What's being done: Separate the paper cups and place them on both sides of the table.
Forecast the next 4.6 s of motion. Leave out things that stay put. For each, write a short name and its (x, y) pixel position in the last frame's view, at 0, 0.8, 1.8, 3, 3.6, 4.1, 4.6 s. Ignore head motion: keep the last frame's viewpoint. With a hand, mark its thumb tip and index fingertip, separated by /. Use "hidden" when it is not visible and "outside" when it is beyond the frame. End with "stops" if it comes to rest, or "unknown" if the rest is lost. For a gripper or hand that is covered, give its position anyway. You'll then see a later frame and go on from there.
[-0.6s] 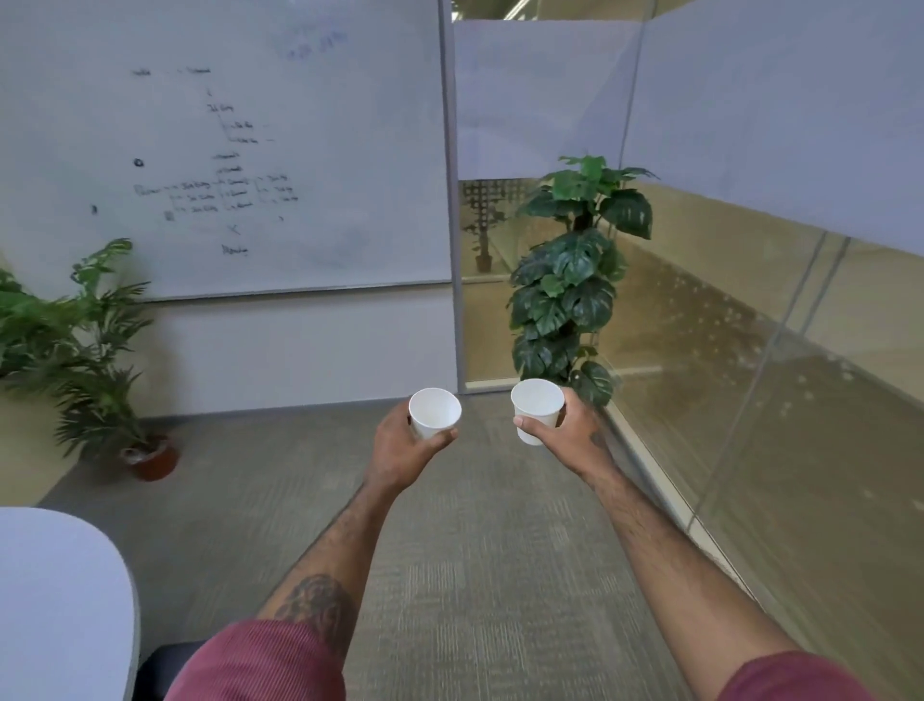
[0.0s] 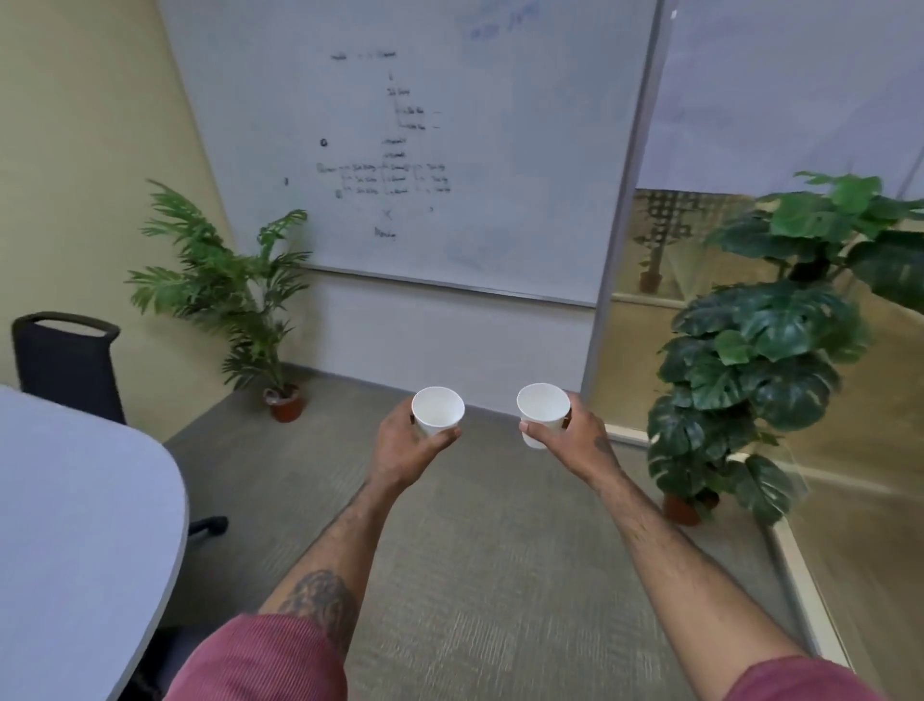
white paper cup: (541, 412) (370, 332) (120, 357) outside outside stops
white paper cup: (436, 413) (284, 346) (33, 400) outside outside outside outside
left hand: (457, 432)/(436, 404) (303, 355)/(280, 339) (68, 393)/(14, 400) outside outside outside outside
right hand: (522, 425)/(550, 397) (354, 342)/(374, 322) (120, 366)/(116, 347) outside outside outside outside

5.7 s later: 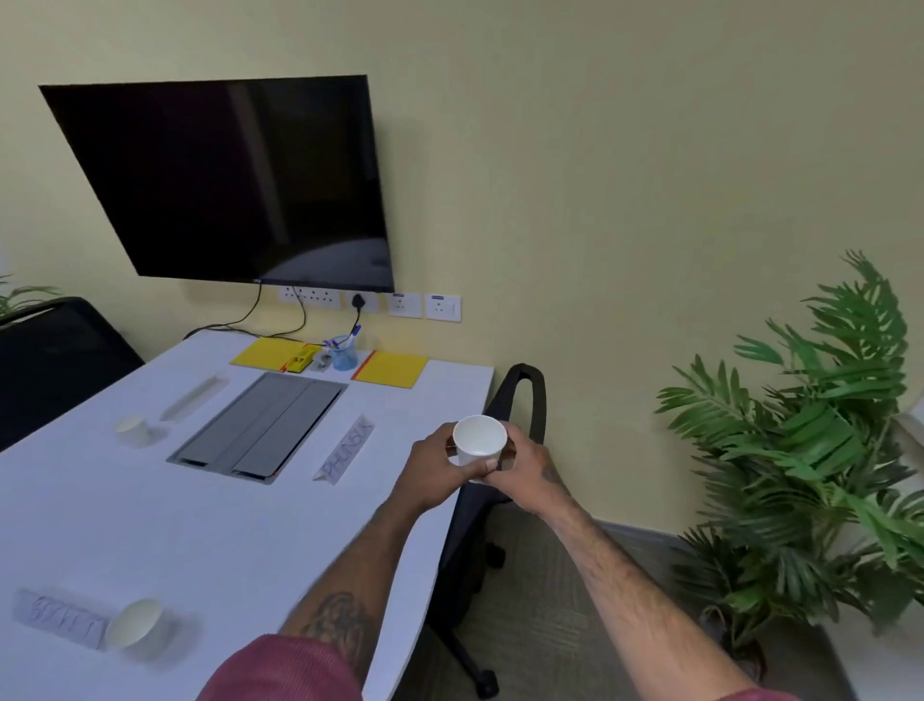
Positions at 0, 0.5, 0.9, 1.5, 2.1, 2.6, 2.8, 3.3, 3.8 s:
white paper cup: (478, 441) (496, 371) (474, 350) (446, 340) (400, 360) (379, 388) (374, 394) stops
left hand: (495, 465)/(470, 429) (508, 388)/(488, 366) (487, 359)/(464, 347) (460, 342)/(432, 342) (401, 387)/(373, 391) (399, 431)/(367, 446) (396, 439)/(366, 449) (395, 439)/(366, 449) (395, 430)/(366, 446)
right hand: (469, 478)/(488, 427) (490, 401)/(503, 365) (471, 372)/(476, 345) (450, 358)/(437, 337) (407, 375)/(393, 358) (386, 402)/(372, 386) (381, 407)/(368, 391) (377, 411)/(364, 394) (387, 399)/(373, 380)

